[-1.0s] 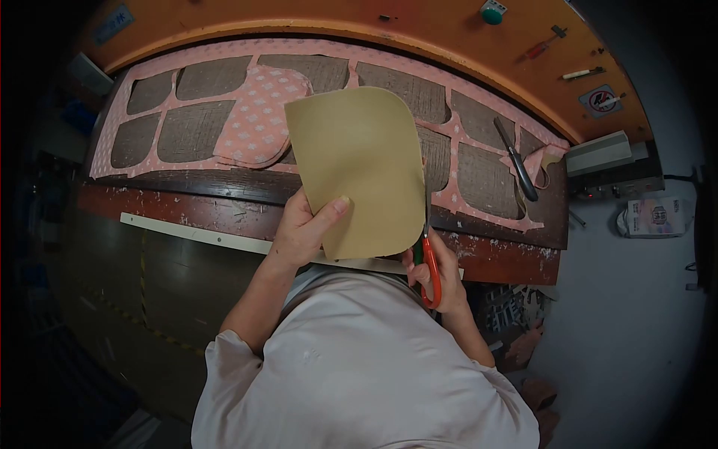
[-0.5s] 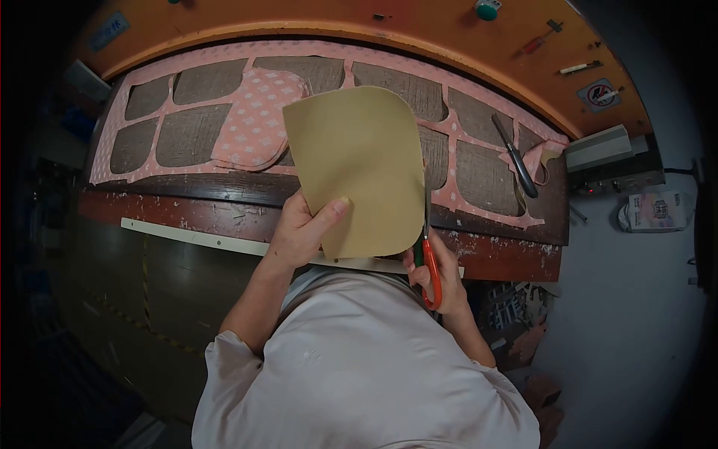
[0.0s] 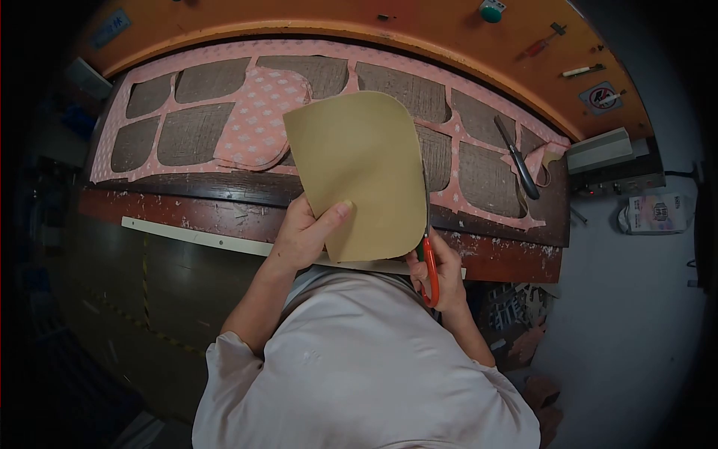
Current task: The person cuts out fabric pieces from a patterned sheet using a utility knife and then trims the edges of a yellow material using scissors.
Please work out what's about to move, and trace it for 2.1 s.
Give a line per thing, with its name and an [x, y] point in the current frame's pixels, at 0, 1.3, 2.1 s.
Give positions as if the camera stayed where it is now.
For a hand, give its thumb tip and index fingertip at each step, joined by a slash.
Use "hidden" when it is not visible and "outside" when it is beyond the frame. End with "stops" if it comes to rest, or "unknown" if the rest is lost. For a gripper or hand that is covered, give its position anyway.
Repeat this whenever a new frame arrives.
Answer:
scissors with red and green handles: [427, 238] [456, 230] [445, 232]
right hand: [400, 269]/[413, 219] [466, 236]/[434, 210] [419, 246]/[425, 214]

